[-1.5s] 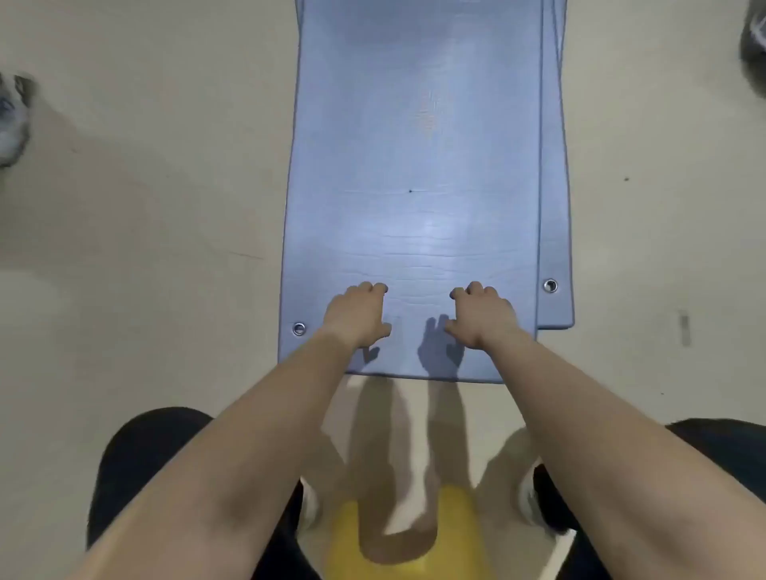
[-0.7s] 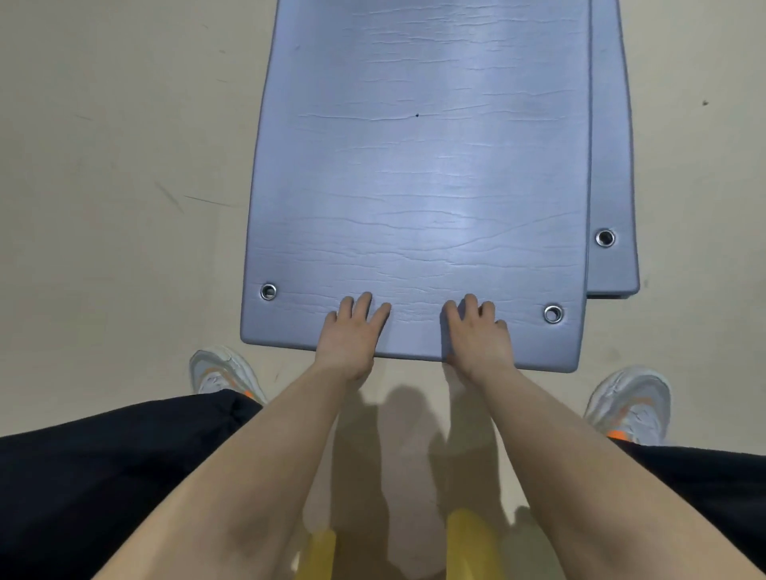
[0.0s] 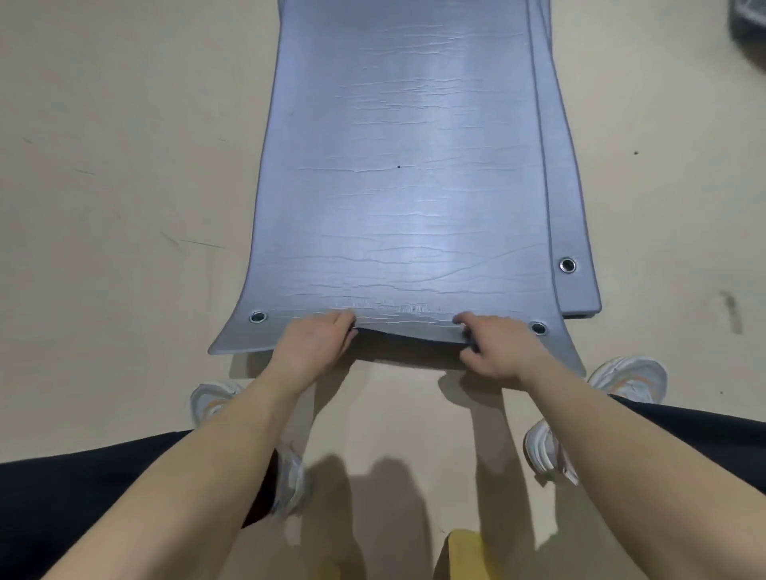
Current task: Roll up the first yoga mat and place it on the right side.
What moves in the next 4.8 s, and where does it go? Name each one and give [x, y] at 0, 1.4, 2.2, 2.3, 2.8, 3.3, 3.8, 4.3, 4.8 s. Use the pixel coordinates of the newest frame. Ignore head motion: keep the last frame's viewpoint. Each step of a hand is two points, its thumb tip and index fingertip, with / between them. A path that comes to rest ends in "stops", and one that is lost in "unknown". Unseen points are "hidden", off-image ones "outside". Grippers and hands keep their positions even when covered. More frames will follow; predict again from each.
left hand: [349, 334]/[338, 333] [364, 299]/[334, 294] [358, 299]/[363, 257] [361, 293]/[366, 254] [372, 304]/[363, 274] [383, 288]/[367, 223] [353, 310]/[369, 265] [373, 267]/[362, 245] [370, 282]/[364, 215]
right hand: [465, 346]/[459, 318] [439, 307]/[475, 293] [445, 306]/[445, 255] [444, 297]/[441, 254] [448, 320]/[448, 278] [443, 313]/[442, 236] [437, 309]/[432, 258] [431, 292]/[429, 239] [436, 286]/[433, 212]

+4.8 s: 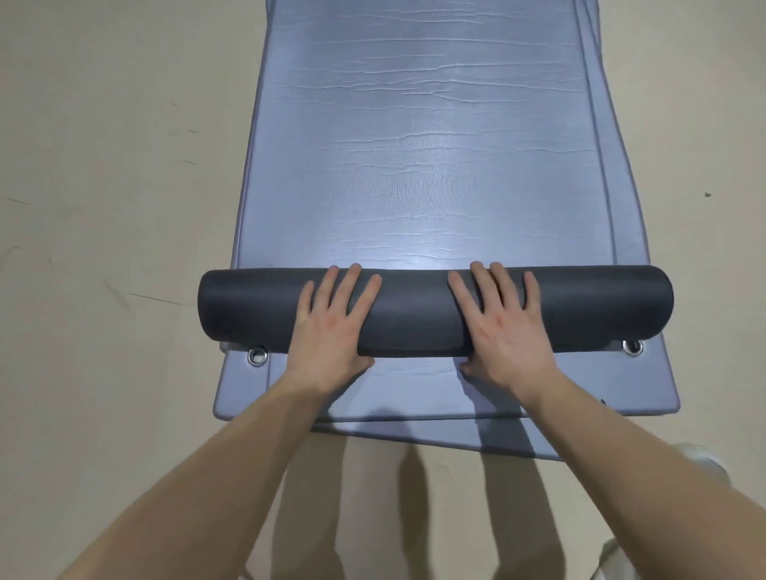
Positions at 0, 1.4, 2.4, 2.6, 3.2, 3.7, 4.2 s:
blue-grey yoga mat with black underside: [429, 233] [429, 214] [441, 256] [439, 247] [442, 237] [443, 285] [436, 269]
left hand: [375, 362]/[369, 277] [389, 341]/[377, 242] [403, 379]/[394, 290] [406, 356]/[396, 267] [407, 329]/[400, 260] [419, 372]/[400, 306] [406, 363]/[397, 271]
right hand: [463, 373]/[461, 275] [458, 359]/[451, 254] [469, 398]/[477, 293] [472, 364]/[469, 274] [465, 343]/[475, 268] [489, 417]/[489, 306] [491, 360]/[481, 257]

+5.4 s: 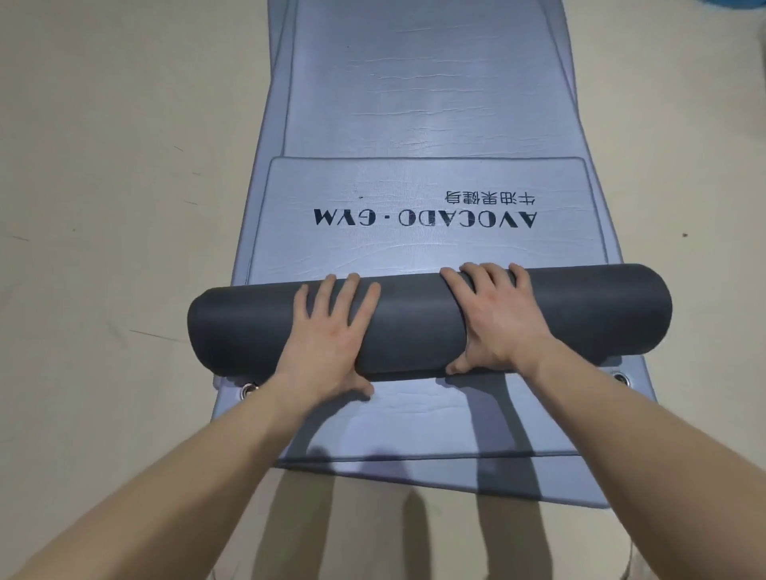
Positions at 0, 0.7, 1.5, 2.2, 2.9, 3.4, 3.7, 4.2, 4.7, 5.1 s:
blue-grey yoga mat with black underside: [429, 299] [424, 326] [424, 347] [417, 290] [464, 322] [659, 293] outside [765, 264] [762, 240] outside
left hand: [374, 396]/[365, 288] [379, 423]/[375, 309] [380, 397]/[378, 310] [378, 339]/[363, 242] [484, 370]/[431, 299] [700, 320]/[641, 258] outside/[753, 243] outside outside outside
right hand: [445, 378]/[448, 272] [449, 402]/[441, 293] [448, 445]/[451, 325] [450, 345]/[433, 249] [488, 321]/[519, 295] [665, 275]/[714, 259] outside outside outside outside

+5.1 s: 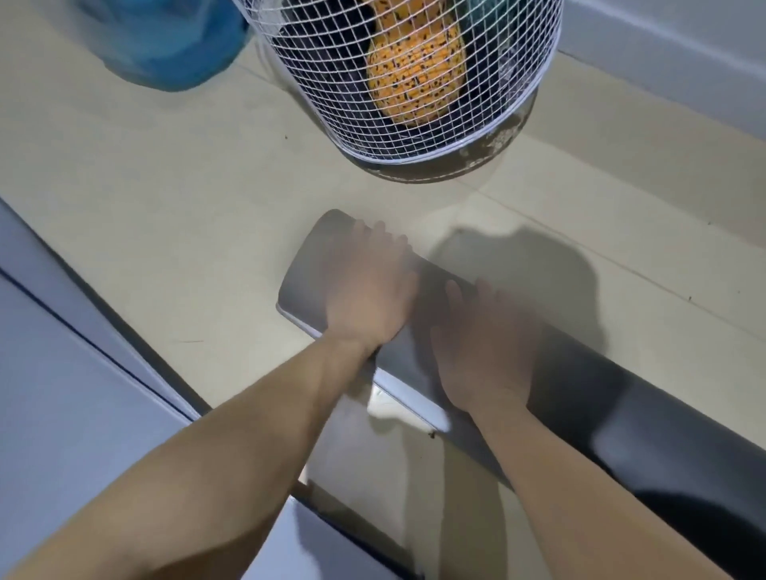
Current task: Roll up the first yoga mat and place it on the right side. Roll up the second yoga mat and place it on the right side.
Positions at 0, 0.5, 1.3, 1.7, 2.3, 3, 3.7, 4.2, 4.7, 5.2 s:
blue-grey yoga mat with black underside: [503, 383] [493, 366] [464, 348] [468, 353] [472, 322] stops
blue-grey yoga mat with black underside: [54, 419] [54, 419] [54, 419] [54, 419] [54, 419] outside outside outside outside outside
left hand: [412, 272]/[401, 242] [434, 285]/[426, 257] [579, 385]/[552, 325] [581, 386]/[551, 327] outside/[489, 565] outside outside outside outside outside
right hand: [440, 328]/[455, 287] [571, 390]/[592, 351] [652, 440]/[680, 397] [649, 443]/[675, 400] [606, 564]/[595, 502] outside outside outside outside outside

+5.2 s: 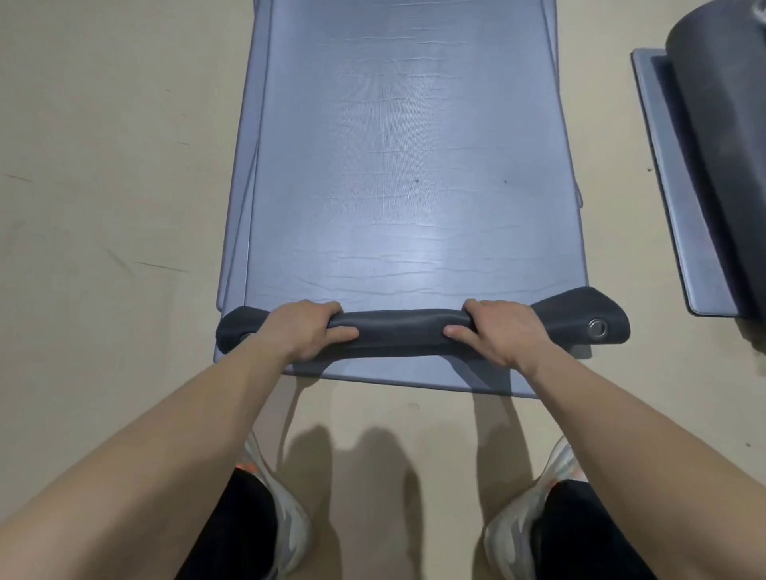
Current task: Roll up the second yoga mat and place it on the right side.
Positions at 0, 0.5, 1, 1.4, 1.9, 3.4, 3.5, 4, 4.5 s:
blue-grey yoga mat with black underside: [414, 203] [415, 212] [412, 210] [414, 217] [414, 223] [414, 216] [413, 214] [419, 222] [416, 212]
left hand: [355, 326]/[332, 328] [389, 324]/[368, 286] [385, 330]/[366, 269] [375, 330]/[372, 286] [368, 304]/[352, 279] [376, 304]/[369, 245] [374, 290]/[368, 233] [367, 324]/[361, 265] [380, 316]/[365, 236]
right hand: [444, 324]/[473, 323] [436, 279]/[464, 274] [444, 327]/[447, 263] [447, 332]/[442, 286] [439, 303]/[452, 275] [453, 314]/[452, 251] [448, 300]/[447, 244] [447, 324]/[442, 275] [444, 310]/[449, 231]

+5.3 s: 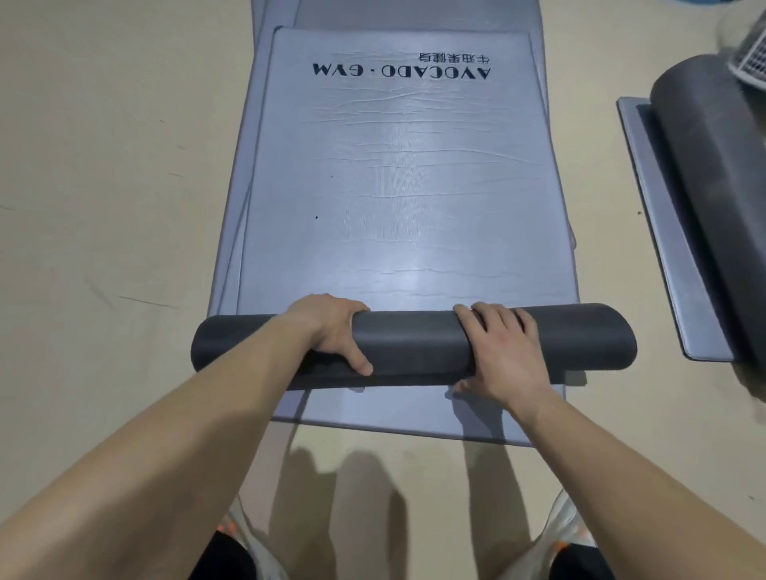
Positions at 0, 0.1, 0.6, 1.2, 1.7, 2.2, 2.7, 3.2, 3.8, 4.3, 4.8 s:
blue-grey yoga mat with black underside: [409, 263] [411, 259] [408, 235] [410, 290] [410, 267] [412, 248] [411, 284] [410, 261] [412, 317] [410, 274] [412, 315]
left hand: [373, 372]/[367, 312] [386, 359]/[364, 287] [386, 310]/[365, 249] [360, 400]/[360, 330] [374, 352]/[360, 277] [367, 328]/[344, 253] [362, 360]/[350, 297] [357, 335]/[354, 258] [353, 381]/[354, 312] [376, 317]/[348, 254] [347, 391]/[346, 306]
right hand: [451, 396]/[461, 315] [450, 371]/[453, 298] [450, 335]/[453, 249] [443, 410]/[445, 319] [436, 370]/[443, 279] [432, 323]/[426, 250] [435, 404]/[442, 295] [433, 347]/[434, 255] [431, 402]/[426, 307] [429, 354]/[424, 252] [426, 391]/[416, 292]

